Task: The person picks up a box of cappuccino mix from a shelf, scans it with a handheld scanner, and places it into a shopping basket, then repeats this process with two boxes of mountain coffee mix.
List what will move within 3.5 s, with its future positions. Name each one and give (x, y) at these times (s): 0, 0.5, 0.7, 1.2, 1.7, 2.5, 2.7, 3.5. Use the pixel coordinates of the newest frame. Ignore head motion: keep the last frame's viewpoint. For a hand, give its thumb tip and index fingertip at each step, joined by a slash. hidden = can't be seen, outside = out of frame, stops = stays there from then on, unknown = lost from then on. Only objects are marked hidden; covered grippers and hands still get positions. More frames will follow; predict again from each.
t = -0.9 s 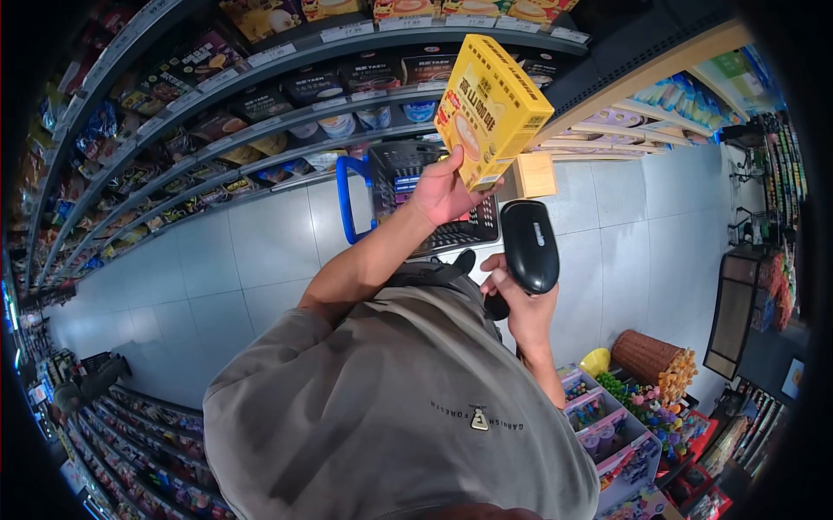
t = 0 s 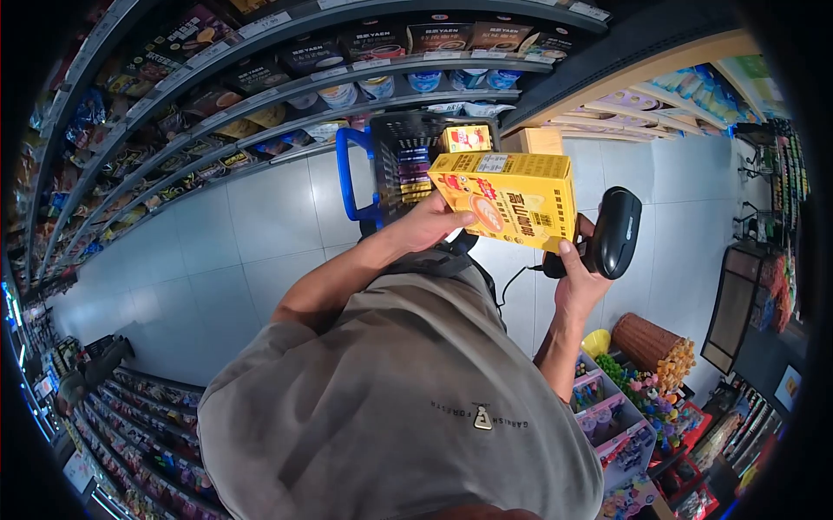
yellow mountain coffee mix box: (505, 199) (509, 215) (499, 217) (474, 201) (432, 196) (425, 204) stops
black handheld barcode scanner: (612, 234) (577, 240) (553, 236) (510, 212) (519, 247) (502, 274) (500, 282) (488, 278)
left hand: (471, 217)/(487, 191) (474, 232)/(466, 174) (478, 229)/(480, 179) (462, 217)/(465, 202) (426, 207)/(429, 195) (418, 207)/(420, 203) stops
right hand: (560, 240)/(591, 216) (535, 249)/(554, 223) (521, 246)/(536, 228) (500, 226)/(505, 208) (501, 256)/(503, 254) (485, 278)/(490, 279) (483, 285)/(487, 287) (472, 282)/(475, 284)

